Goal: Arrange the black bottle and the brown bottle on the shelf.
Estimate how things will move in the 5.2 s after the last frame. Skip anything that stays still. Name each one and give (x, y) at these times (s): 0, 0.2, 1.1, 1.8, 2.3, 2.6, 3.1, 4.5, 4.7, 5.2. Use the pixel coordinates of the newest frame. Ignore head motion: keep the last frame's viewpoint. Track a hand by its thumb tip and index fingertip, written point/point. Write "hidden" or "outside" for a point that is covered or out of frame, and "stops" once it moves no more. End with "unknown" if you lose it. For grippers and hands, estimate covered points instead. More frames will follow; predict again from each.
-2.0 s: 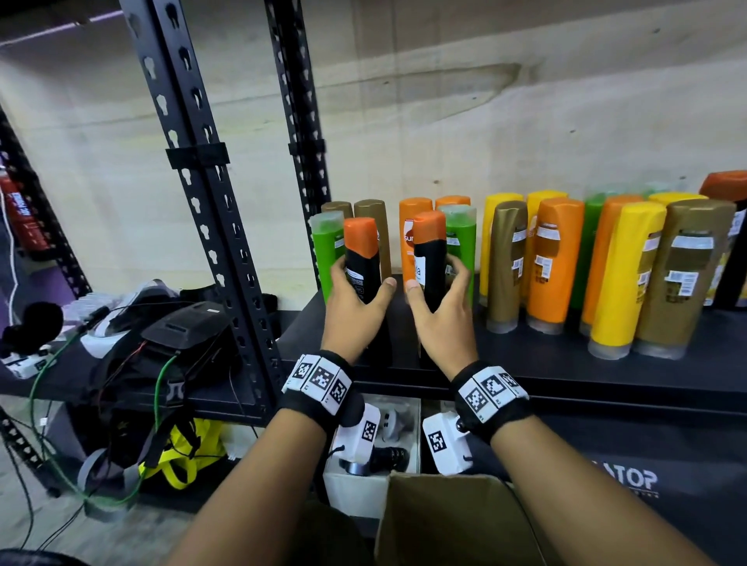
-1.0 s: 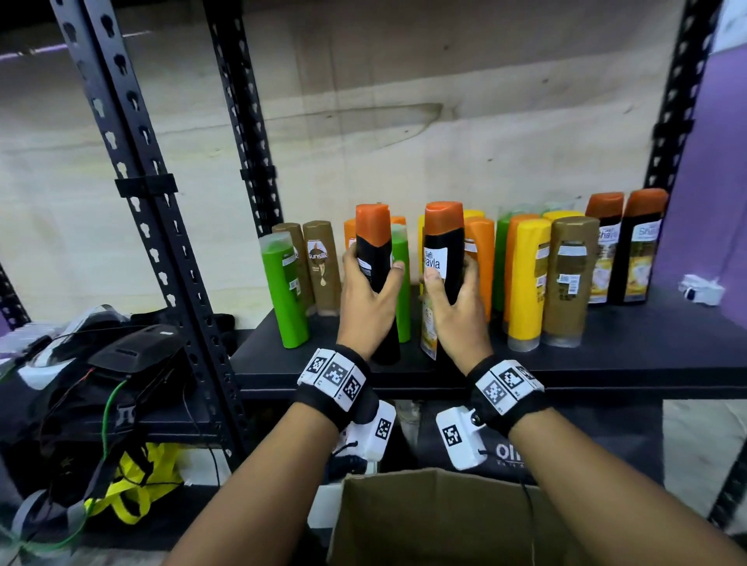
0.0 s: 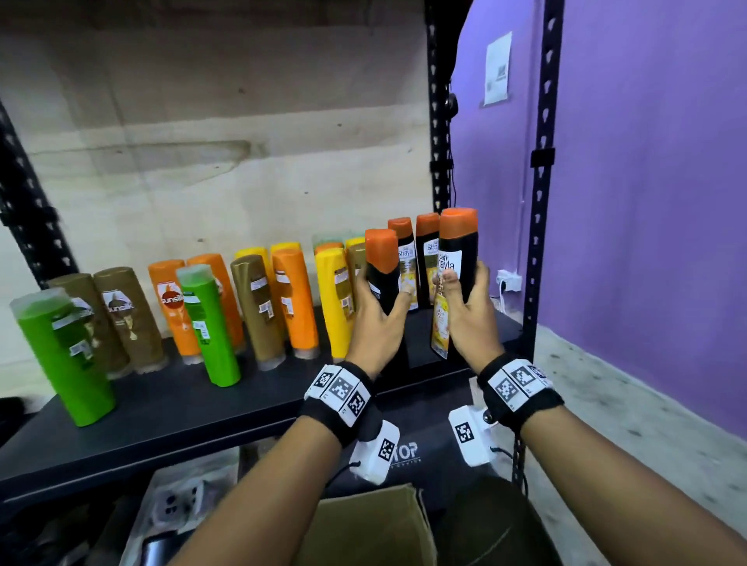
black bottle with orange cap: (386, 301) (411, 303) (431, 288) (433, 288) (440, 287) (438, 287) (437, 287) (418, 271) (415, 269) (412, 267)
black bottle with orange cap: (454, 284) (473, 284) (475, 280) (471, 280) (470, 280) (469, 281) (469, 281) (446, 268) (442, 266) (438, 264)
left hand: (407, 283)/(371, 258) (430, 291)/(399, 268) (446, 280)/(417, 260) (447, 282)/(419, 273) (440, 285)/(419, 268) (435, 288)/(420, 272) (451, 300)/(417, 263) (427, 292)/(399, 261) stops
right hand: (451, 266)/(458, 252) (469, 270)/(475, 261) (476, 278)/(481, 273) (486, 279)/(474, 276) (479, 282)/(472, 282) (479, 284)/(473, 279) (462, 297)/(477, 268) (441, 285)/(454, 262) (438, 284)/(451, 260) (433, 282)/(443, 254)

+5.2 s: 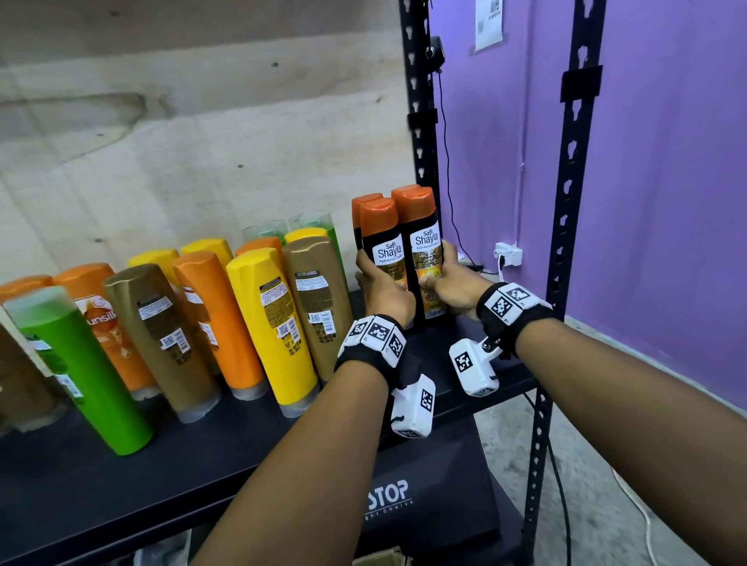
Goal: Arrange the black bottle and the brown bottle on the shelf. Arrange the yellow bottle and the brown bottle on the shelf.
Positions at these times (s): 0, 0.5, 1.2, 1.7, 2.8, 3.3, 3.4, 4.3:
black bottle with orange cap: (424, 254) (424, 254) (428, 254) (412, 268) stops
yellow bottle: (274, 331) (274, 331) (274, 331) (274, 331) (274, 331) (274, 333) (270, 336) (194, 360)
brown bottle: (321, 309) (321, 309) (321, 309) (321, 309) (329, 314) (329, 314) (330, 315) (274, 332)
left hand: (410, 289)/(363, 250) (407, 290)/(363, 251) (402, 291)/(359, 261) (406, 321)/(400, 333) (281, 357)/(245, 340) (292, 349)/(257, 334) (288, 352)/(252, 334) (220, 387)/(183, 371)
right hand: (417, 280)/(430, 240) (420, 280)/(431, 241) (423, 291)/(432, 264) (429, 295)/(434, 298) (326, 340)/(353, 288) (326, 340)/(345, 300) (328, 339)/(347, 302) (272, 362)/(290, 325)

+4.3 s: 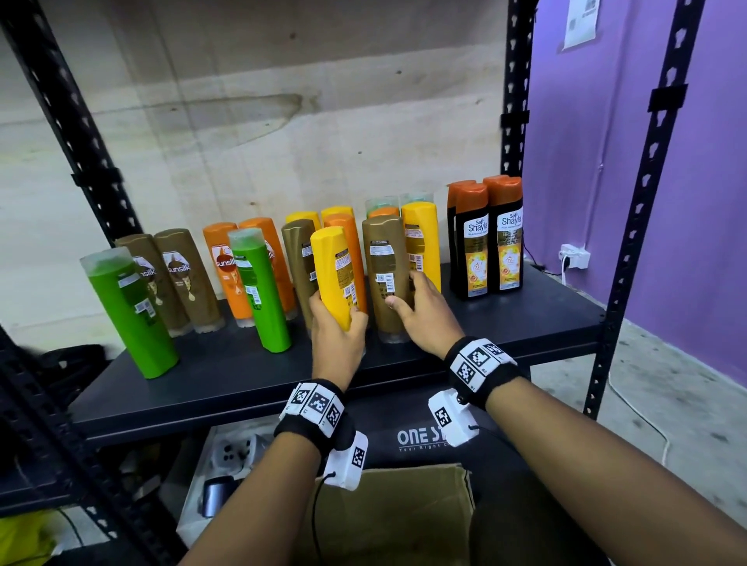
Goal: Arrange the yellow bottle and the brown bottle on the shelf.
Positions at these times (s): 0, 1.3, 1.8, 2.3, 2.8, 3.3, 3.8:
yellow bottle: (337, 287) (337, 287) (348, 285) (439, 273) (490, 262) (501, 251) (502, 252)
yellow bottle: (424, 247) (422, 256) (435, 259) (501, 269) (546, 263) (545, 250) (544, 249)
left hand: (356, 307)/(330, 294) (356, 308)/(330, 295) (366, 311)/(344, 295) (450, 299)/(427, 280) (499, 287)/(475, 272) (512, 271)/(488, 259) (511, 286)/(484, 261)
right hand: (389, 297)/(401, 274) (413, 265)/(435, 245) (429, 264)/(449, 243) (494, 273)/(511, 252) (538, 269)/(554, 247) (537, 259)/(557, 237) (537, 266)/(551, 259)

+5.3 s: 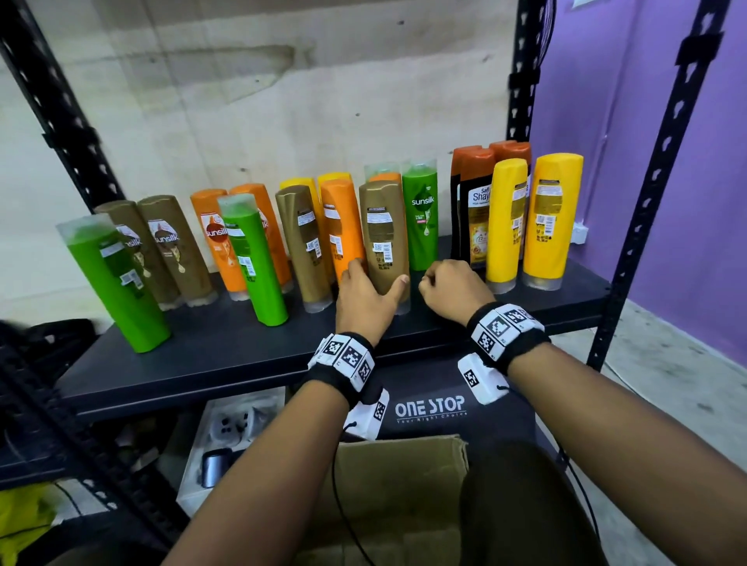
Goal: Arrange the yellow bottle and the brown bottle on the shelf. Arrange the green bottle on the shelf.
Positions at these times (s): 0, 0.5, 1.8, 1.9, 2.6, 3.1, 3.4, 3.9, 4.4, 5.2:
brown bottle: (386, 245) (369, 251) (303, 266) (296, 266) (293, 262) (295, 261) (293, 260) (289, 251) stops
orange bottle: (385, 179) (385, 179) (346, 252) (340, 254) (338, 253) (335, 253) stops
left hand: (404, 276)/(366, 262) (388, 279)/(359, 266) (329, 293)/(304, 282) (321, 294)/(296, 283) (316, 294)/(289, 278) (319, 291)/(297, 284) (318, 293)/(298, 285) (288, 300)/(285, 306) (194, 308)/(188, 329) (84, 264)/(47, 237)
right hand: (425, 276)/(431, 283) (399, 254)/(414, 224) (344, 277)/(370, 247) (339, 281)/(363, 252) (329, 274)/(369, 236) (329, 272)/(354, 240) (331, 276)/(357, 241) (353, 280)/(362, 284) (266, 296)/(276, 309) (185, 221)/(207, 190)

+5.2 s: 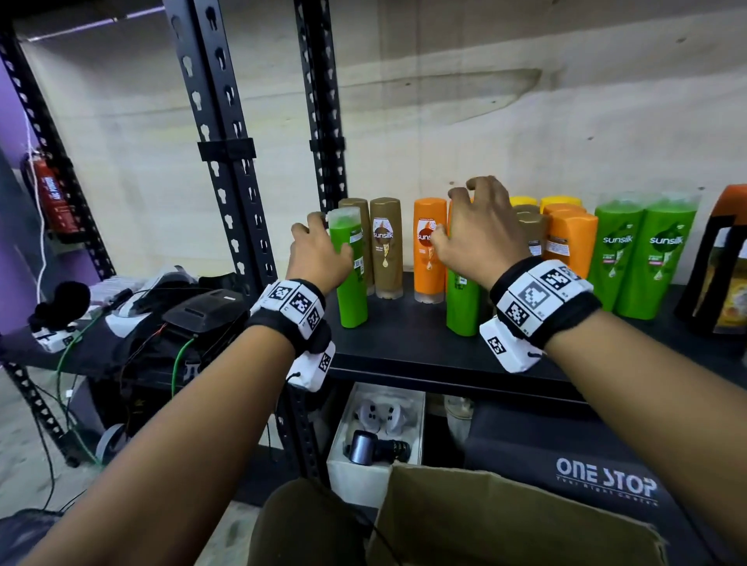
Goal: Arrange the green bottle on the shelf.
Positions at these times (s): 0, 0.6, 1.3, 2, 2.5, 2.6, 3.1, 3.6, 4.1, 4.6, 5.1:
green bottle with clear cap: (349, 267) (343, 269) (339, 284) (392, 292) (517, 298) (544, 299) (618, 308) (625, 293) (630, 291) (626, 293) (635, 294)
green bottle with clear cap: (462, 280) (449, 277) (429, 282) (473, 292) (605, 298) (634, 302) (714, 312) (708, 300) (693, 296) stops
left hand: (346, 247)/(324, 221) (342, 242)/(325, 219) (355, 259)/(347, 265) (414, 263)/(408, 270) (564, 271)/(546, 269) (596, 273)/(578, 272) (690, 283)/(651, 273) (685, 291)/(647, 282) (665, 291)/(641, 291) (638, 294)/(644, 297) (680, 320)/(642, 301)
right hand: (439, 225)/(459, 200) (436, 231)/(442, 213) (408, 262)/(424, 251) (462, 269)/(470, 254) (609, 271)/(617, 256) (643, 274)/(650, 258) (734, 284)/(741, 269) (719, 278)/(742, 259) (727, 301)/(724, 289) (704, 303)/(731, 296) (737, 298)/(723, 287)

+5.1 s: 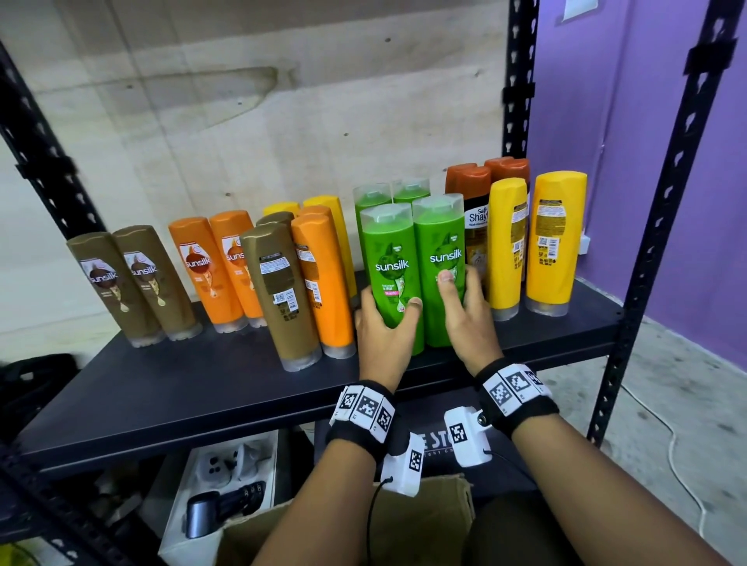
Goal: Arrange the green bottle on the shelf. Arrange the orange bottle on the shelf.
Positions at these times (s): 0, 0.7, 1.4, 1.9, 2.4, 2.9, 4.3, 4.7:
orange bottle: (324, 285) (324, 285) (324, 285) (324, 285) (324, 285) (324, 285) (335, 284) (332, 299)
green bottle with clear cap: (393, 280) (394, 281) (392, 277) (386, 256) (383, 251) (382, 248) (379, 254) (379, 254)
green bottle with clear cap: (441, 271) (443, 272) (436, 269) (426, 250) (421, 245) stops
left hand: (415, 301)/(394, 287) (416, 297)/(381, 283) (411, 290)/(367, 253) (401, 272)/(364, 242) (398, 266)/(360, 235) (397, 273)/(366, 251) (352, 270)/(330, 221) (350, 271)/(285, 213)
right hand: (447, 271)/(446, 261) (433, 276)/(454, 248) (426, 297)/(453, 241) (422, 277)/(444, 230) (419, 270)/(438, 229) (417, 269)/(443, 226) (392, 299)/(394, 305) (381, 302)/(385, 310)

